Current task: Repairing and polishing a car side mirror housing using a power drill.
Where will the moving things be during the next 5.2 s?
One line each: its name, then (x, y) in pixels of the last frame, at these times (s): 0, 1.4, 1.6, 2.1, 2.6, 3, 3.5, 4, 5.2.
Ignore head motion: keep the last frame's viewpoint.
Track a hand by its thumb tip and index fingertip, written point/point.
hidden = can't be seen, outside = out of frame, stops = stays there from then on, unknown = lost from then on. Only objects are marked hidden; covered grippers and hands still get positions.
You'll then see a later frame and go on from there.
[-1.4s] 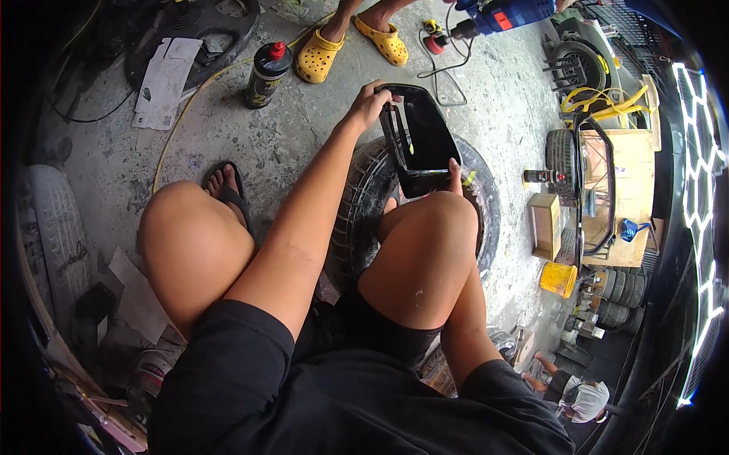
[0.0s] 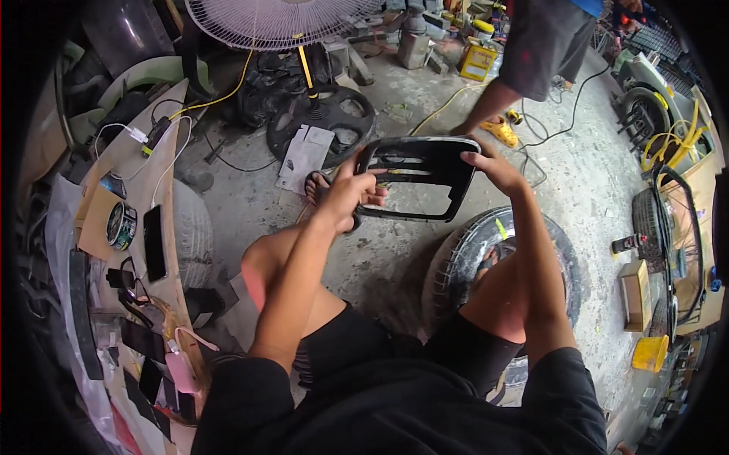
black side mirror housing: (418, 177) (400, 185) (396, 187) (395, 185) (390, 191) (398, 196) (422, 212) (432, 223) (451, 234)
left hand: (376, 184)/(377, 151) (374, 210)/(360, 179) (371, 210)/(357, 180) (370, 211)/(357, 179) (368, 212)/(355, 182) (374, 214)/(364, 188) (392, 220)/(385, 198) (409, 227)/(403, 210) (422, 233)/(420, 220)
right hand: (467, 155)/(464, 138) (405, 203)/(381, 168) (410, 200)/(388, 162) (398, 208)/(379, 170) (412, 206)/(395, 163) (421, 205)/(403, 167) (458, 205)/(473, 186) (432, 238)/(426, 196) (480, 231)/(495, 247)

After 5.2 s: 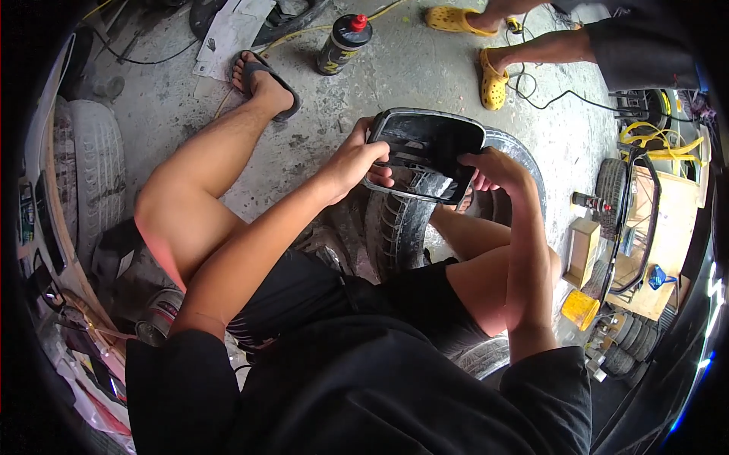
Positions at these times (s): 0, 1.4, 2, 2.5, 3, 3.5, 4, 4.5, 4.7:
left hand: (388, 151)/(387, 129) (387, 147)/(384, 121) (388, 147)/(389, 124) (391, 144)/(393, 117) (397, 146)/(398, 117) (386, 139)/(391, 122) (393, 142)/(400, 120) stops
right hand: (462, 157)/(474, 180) (458, 156)/(460, 159) (462, 157)/(456, 150) stops

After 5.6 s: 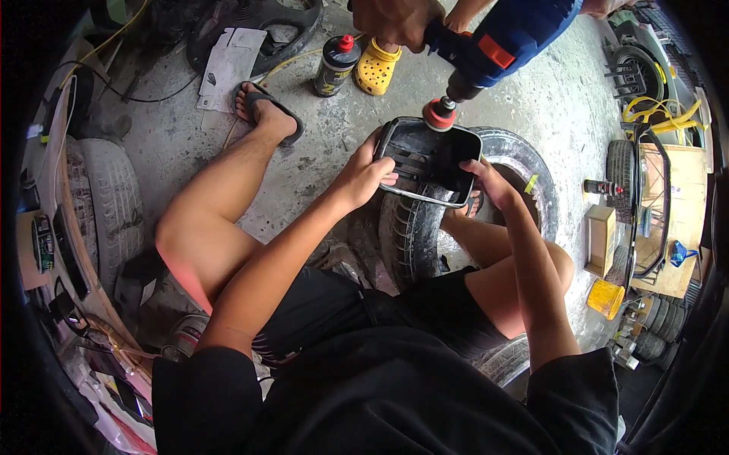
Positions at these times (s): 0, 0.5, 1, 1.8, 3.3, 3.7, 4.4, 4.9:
black side mirror housing: (428, 162) (430, 161) (430, 162) (438, 173) stops
left hand: (391, 156)/(393, 131) (391, 154)/(393, 131) (392, 158)/(393, 132) (397, 175)/(396, 133) (396, 172)/(396, 132) stops
right hand: (465, 163)/(460, 158) (466, 162)/(461, 154) (466, 163)/(461, 153) (471, 177)/(465, 161) (470, 176)/(464, 161) stops

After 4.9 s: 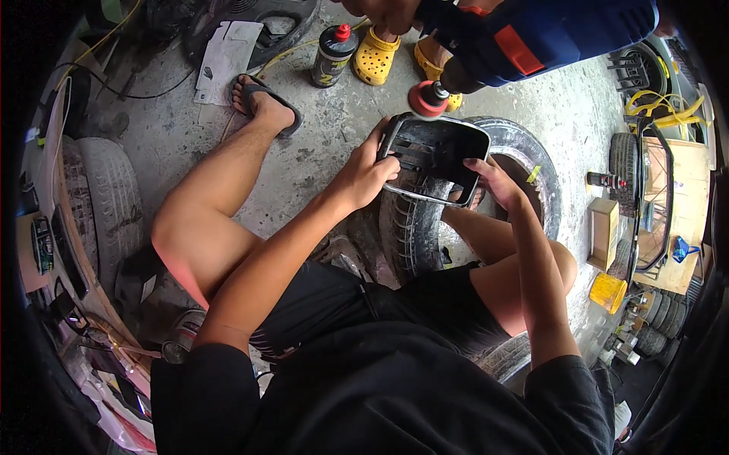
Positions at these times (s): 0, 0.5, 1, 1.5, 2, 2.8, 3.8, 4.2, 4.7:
black side mirror housing: (436, 159) (437, 159) (437, 160) (435, 159) (433, 159) (435, 161) (431, 157) (419, 154) (415, 148)
left hand: (395, 158)/(395, 123) (396, 156)/(396, 121) (395, 158)/(395, 119) (396, 155)/(395, 118) (395, 154)/(393, 120) (395, 157)/(396, 121) (391, 156)/(392, 120) (384, 147)/(385, 132) (371, 144)/(377, 130)
right hand: (470, 160)/(465, 151) (471, 160)/(465, 151) (471, 159)/(464, 151) (471, 159)/(466, 149) (470, 158)/(464, 148) (471, 158)/(466, 150) (468, 159)/(464, 146) (462, 156)/(462, 145) (453, 156)/(454, 146)

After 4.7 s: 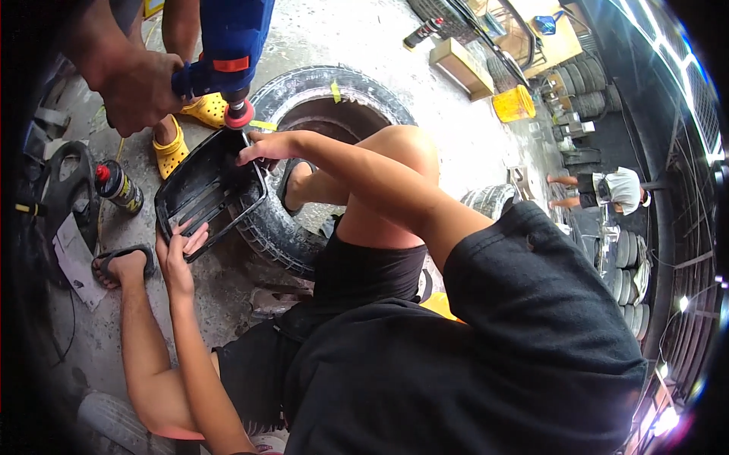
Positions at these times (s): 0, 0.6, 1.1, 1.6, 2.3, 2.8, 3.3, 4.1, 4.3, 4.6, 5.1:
black side mirror housing: (211, 191) (221, 184) (222, 184) (230, 184) (225, 176) (238, 159) (241, 151) (242, 153) (257, 138) (249, 148) (242, 169)
left hand: (178, 230)/(176, 211) (185, 222)/(182, 208) (190, 223)/(177, 198) (198, 219)/(182, 196) (195, 211)/(181, 185) (206, 197)/(185, 175) (202, 204)/(202, 208) (199, 202)/(200, 211) (151, 239)/(153, 248) unknown
right hand: (239, 164)/(245, 149) (246, 157)/(254, 140) (253, 153)/(248, 137) (256, 159)/(257, 143) (256, 139)/(251, 139) (269, 134)/(260, 141) (276, 143)/(272, 123) (281, 117)/(270, 131) (272, 123)/(257, 136) (267, 130)/(256, 141) (262, 142)/(259, 146)

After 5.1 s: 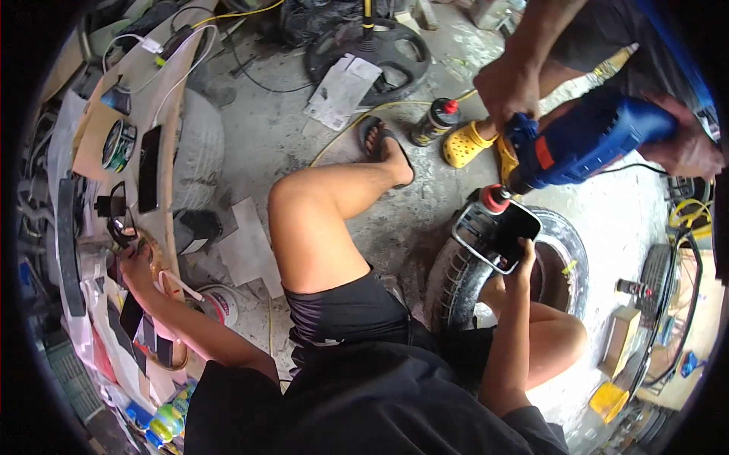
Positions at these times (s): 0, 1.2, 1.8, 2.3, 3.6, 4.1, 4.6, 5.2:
black side mirror housing: (497, 231) (488, 232) (485, 238) (493, 235) (488, 235) (488, 236) (487, 238) (474, 231)
small round gray sanding pad: hidden (373, 138) (407, 162) (411, 175) (406, 174) (402, 175) (397, 176) (386, 166)
left hand: (144, 247)/(132, 247) (353, 121)/(382, 115) (394, 144)/(414, 144) (415, 174)/(416, 158) (419, 185)/(422, 160) (416, 177)/(413, 167) (409, 171)/(403, 172) (408, 166)/(401, 168)

